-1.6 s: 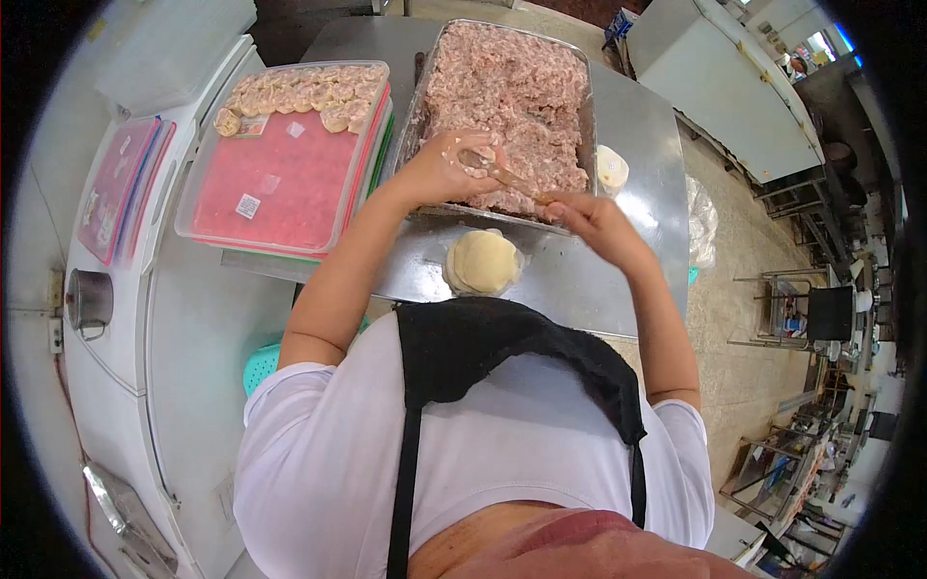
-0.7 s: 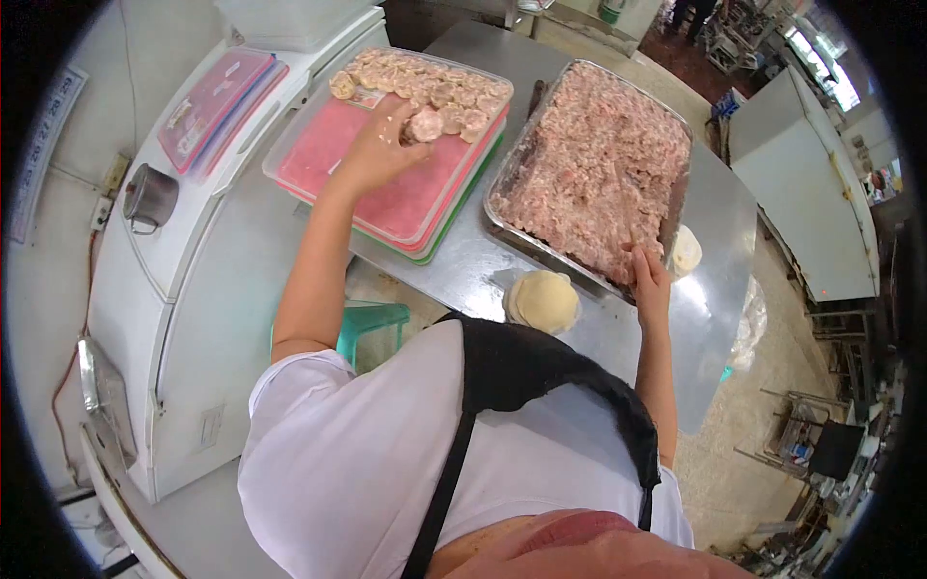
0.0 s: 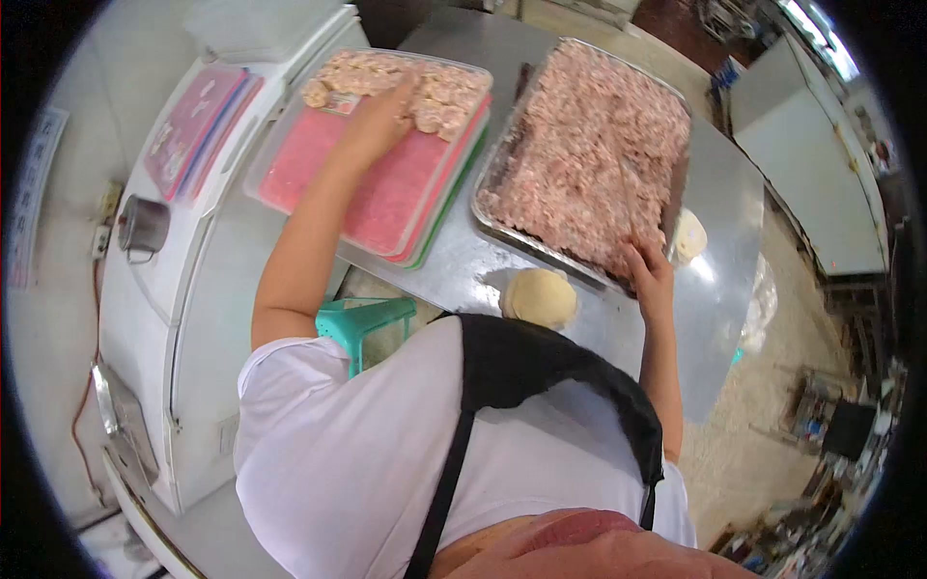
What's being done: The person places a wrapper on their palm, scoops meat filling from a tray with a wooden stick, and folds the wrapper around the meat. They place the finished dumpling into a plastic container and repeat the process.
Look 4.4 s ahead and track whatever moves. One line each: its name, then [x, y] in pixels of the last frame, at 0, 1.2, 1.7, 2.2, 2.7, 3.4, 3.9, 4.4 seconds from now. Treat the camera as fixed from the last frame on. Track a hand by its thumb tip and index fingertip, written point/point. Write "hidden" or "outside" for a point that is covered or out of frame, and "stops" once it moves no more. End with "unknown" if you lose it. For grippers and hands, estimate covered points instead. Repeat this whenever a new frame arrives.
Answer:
wooden stick: [632, 224] [622, 185] [590, 215] [593, 188] [612, 192] [614, 203] [592, 203] [621, 175]
round wrapper made into meat dumpling: hidden [552, 288] [530, 250] [563, 162] [573, 165] [574, 176] [546, 166] [557, 161]
left hand: [413, 119]/[413, 68] [544, 286]/[546, 277] [526, 229]/[537, 224] [514, 118]/[570, 127] [485, 92]/[587, 112] [529, 109]/[603, 133] [492, 107]/[554, 128] [570, 175]/[565, 119]
right hand: [630, 245]/[625, 235] [643, 197]/[648, 193] [613, 223]/[618, 224] [614, 218]/[612, 206] [626, 231]/[625, 212] [639, 237]/[646, 221] [632, 232]/[630, 208] [662, 212]/[650, 217]

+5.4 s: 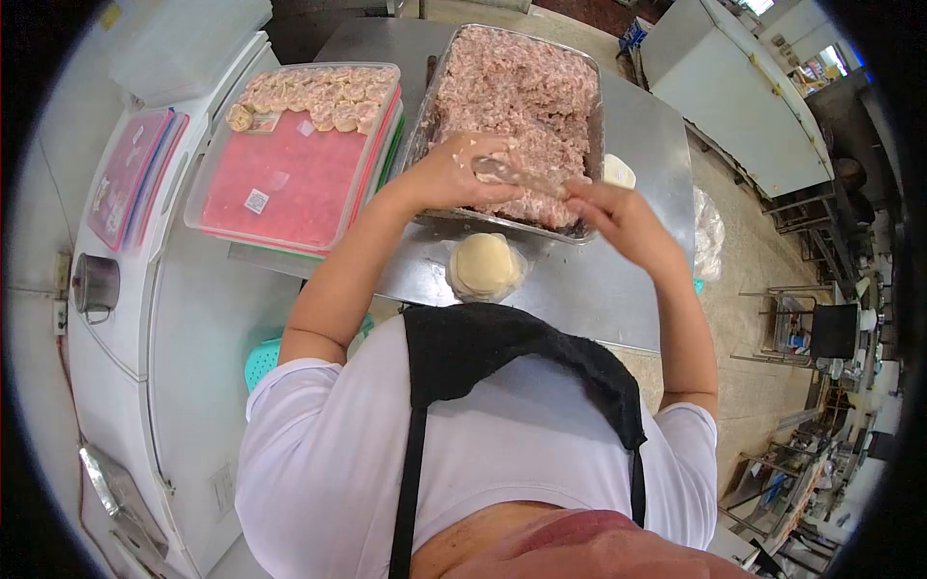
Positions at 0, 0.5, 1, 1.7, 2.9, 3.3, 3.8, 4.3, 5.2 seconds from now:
wooden stick: [527, 181] [581, 182] [594, 221] [620, 210] [560, 212] [613, 219] [601, 137] [600, 139] [566, 139]
round wrapper made into meat dumpling: [491, 169] [488, 184] [539, 207] [321, 182] [285, 116] [280, 107] [578, 182] [578, 187] [538, 190]
left hand: [514, 190]/[515, 158] [524, 213]/[511, 152] [564, 235]/[545, 183] [343, 209]/[314, 179] [296, 126]/[290, 93] [309, 115]/[284, 92] [605, 209]/[583, 166] [589, 188]/[572, 167] [527, 173]/[532, 165]
right hand: [579, 197]/[572, 182] [617, 207]/[615, 201] [640, 245]/[634, 222] [638, 244]/[626, 234] [573, 248]/[565, 233] [624, 253]/[615, 239] [600, 188]/[590, 184] [604, 191]/[599, 187] [566, 187]/[563, 186]

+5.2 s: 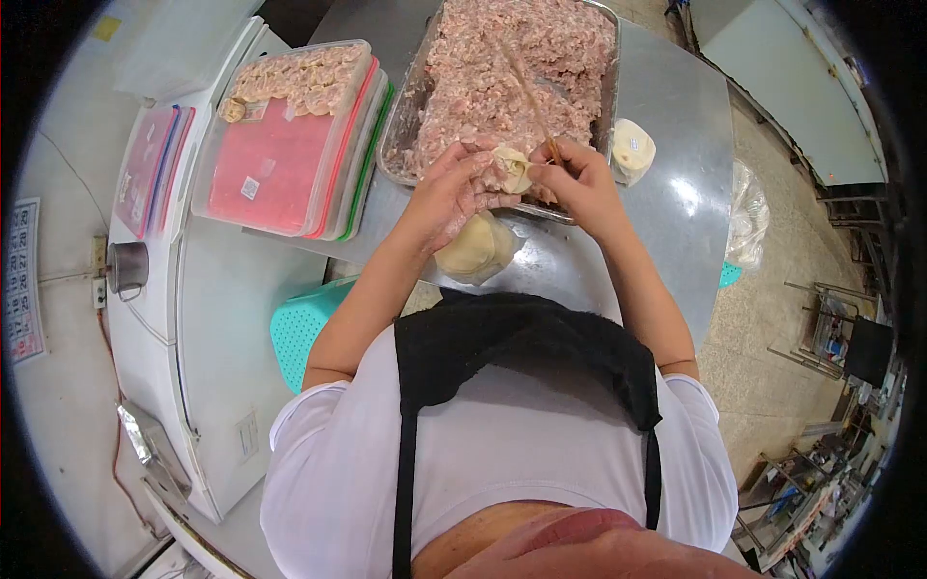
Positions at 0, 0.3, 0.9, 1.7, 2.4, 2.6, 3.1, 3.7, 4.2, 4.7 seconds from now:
wooden stick: [535, 109] [551, 106] [529, 119] [601, 138] [506, 220] [560, 153] [552, 180] [540, 156] [546, 164] [523, 170]
round wrapper made into meat dumpling: [500, 171] [465, 171] [463, 176] [508, 198] [385, 175] [378, 170] [434, 176] [470, 169] [478, 165] [454, 171]
creased wrapper made into meat dumpling: hidden [507, 172] [510, 181] [565, 188] [532, 254] stops
left hand: [482, 153]/[495, 142] [472, 170]/[476, 143] [470, 195]/[484, 154] [513, 216]/[511, 187] [407, 175]/[392, 139] [409, 173]/[395, 149] [445, 186]/[431, 162] [491, 193]/[487, 158] [507, 184]/[490, 149] [484, 187]/[465, 152]
right hand: [533, 167]/[534, 165] [515, 156]/[511, 147] [501, 159]/[502, 162] [578, 165]/[571, 165] [542, 245]/[549, 232] [595, 164]/[599, 165] [576, 187]/[582, 207] [594, 169]/[593, 158] [576, 176]/[576, 163] [573, 193]/[572, 175]

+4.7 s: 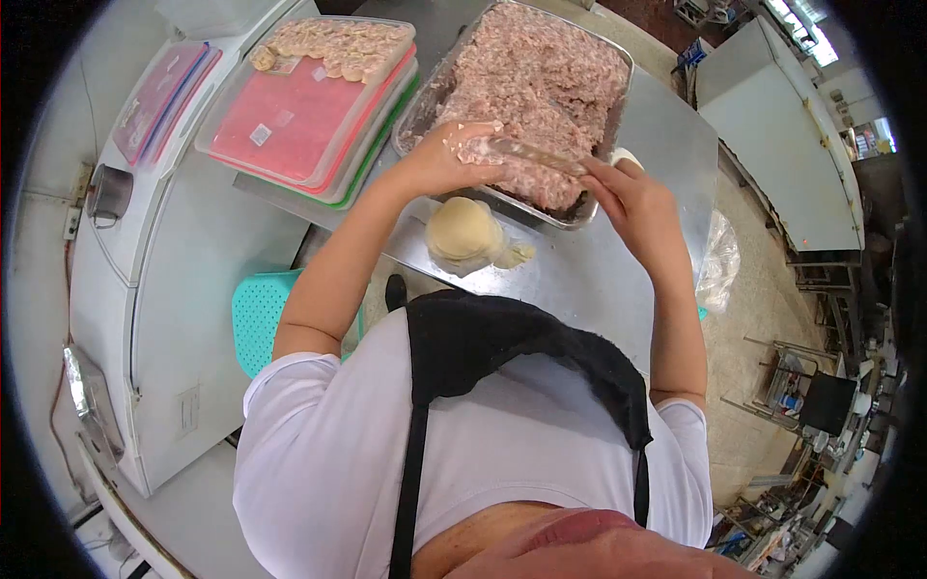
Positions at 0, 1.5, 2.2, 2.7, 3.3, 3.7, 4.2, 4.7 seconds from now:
wooden stick: [542, 158] [564, 159] [595, 155] [535, 104] [528, 135] [539, 146] [508, 142] [502, 138]
round wrapper made into meat dumpling: [477, 149] [318, 62] stops
creased wrapper made into meat dumpling: [514, 255] [514, 255] [539, 258] [482, 178] [433, 187] [430, 165] [407, 173] [385, 176]
left hand: [503, 167]/[490, 135] [328, 67]/[330, 21] [546, 251]/[542, 240] [472, 159]/[488, 151] [441, 161]/[446, 156] [419, 131]/[436, 133] [414, 142]/[415, 137] [379, 149]/[388, 138]
right hand: [583, 184]/[582, 171] [576, 198]/[558, 203] [618, 163]/[632, 173] [554, 117]/[556, 122] [557, 143]/[558, 147] [562, 157]/[569, 164] [525, 144]/[539, 149] [507, 136]/[522, 143]

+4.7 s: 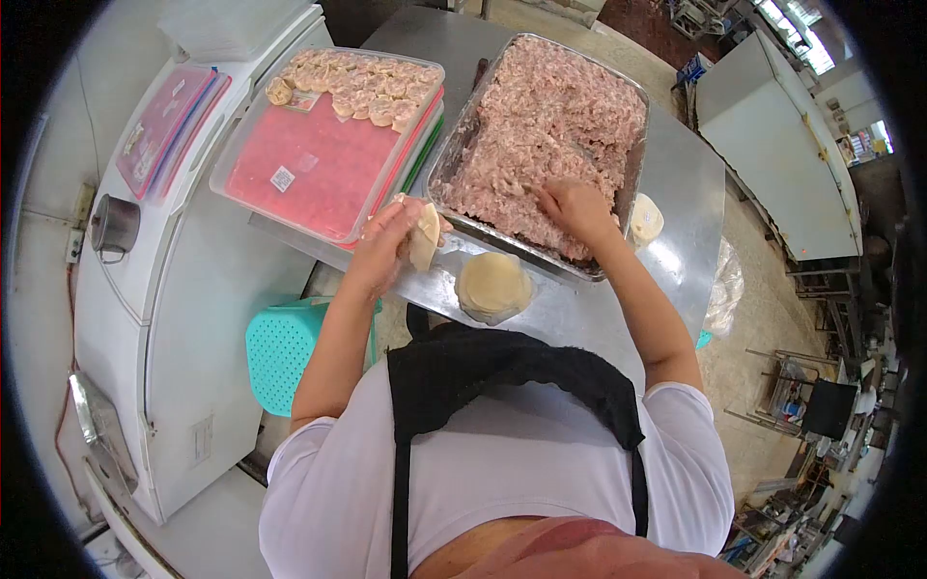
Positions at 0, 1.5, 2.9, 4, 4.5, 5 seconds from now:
wooden stick: [533, 191] [588, 177] [588, 200] [578, 191] [593, 211] [574, 215]
creased wrapper made into meat dumpling: [423, 234] [558, 220] [548, 198] [480, 199] [479, 188] [470, 182]
left hand: [422, 213]/[429, 198] [542, 218]/[556, 188] [524, 180]/[533, 176] [477, 191]/[492, 175] [473, 177]/[482, 167] [466, 172]/[473, 157]
right hand: [540, 191]/[552, 196] [572, 200]/[569, 202] [570, 195]/[570, 206] [587, 195]/[598, 202] [595, 209]/[595, 224] [585, 217]/[588, 227]

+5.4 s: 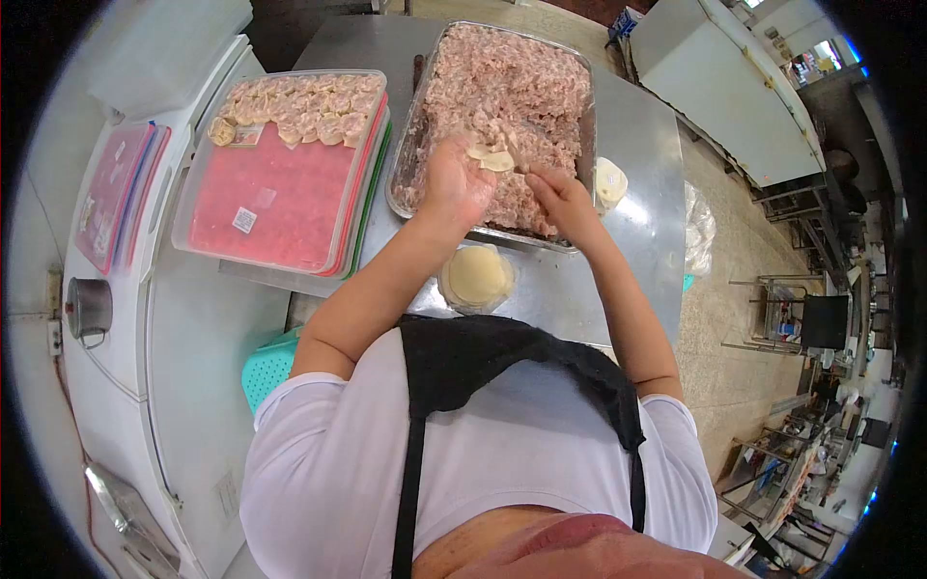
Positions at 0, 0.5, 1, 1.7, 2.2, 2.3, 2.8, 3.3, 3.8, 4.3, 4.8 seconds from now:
wooden stick: [519, 161] [533, 209] [528, 185] [503, 175] [536, 176] [540, 181] [526, 195] [572, 208] [599, 186] [484, 183] [483, 211]
creased wrapper made into meat dumpling: [491, 156] [431, 142] [423, 161] [460, 159] [474, 159] [489, 164] [481, 183] [531, 199] [510, 185] [282, 175] [248, 129]
left hand: [461, 122]/[483, 115] [386, 122]/[426, 111] [394, 141]/[417, 129] [429, 111]/[471, 115] [508, 179]/[511, 116] [518, 190]/[527, 160] [504, 187]/[496, 165] [559, 215]/[542, 176] [532, 199]/[524, 153] [302, 201]/[293, 160] [268, 131]/[248, 89]
right hand: [532, 173]/[525, 168] [559, 220]/[563, 210] [555, 196]/[559, 199] [542, 190]/[545, 180] [591, 208]/[578, 195] [583, 209]/[569, 198] [568, 209]/[564, 185] [604, 231]/[589, 217] [636, 217]/[625, 198] [519, 214]/[522, 192] [500, 245]/[501, 231]

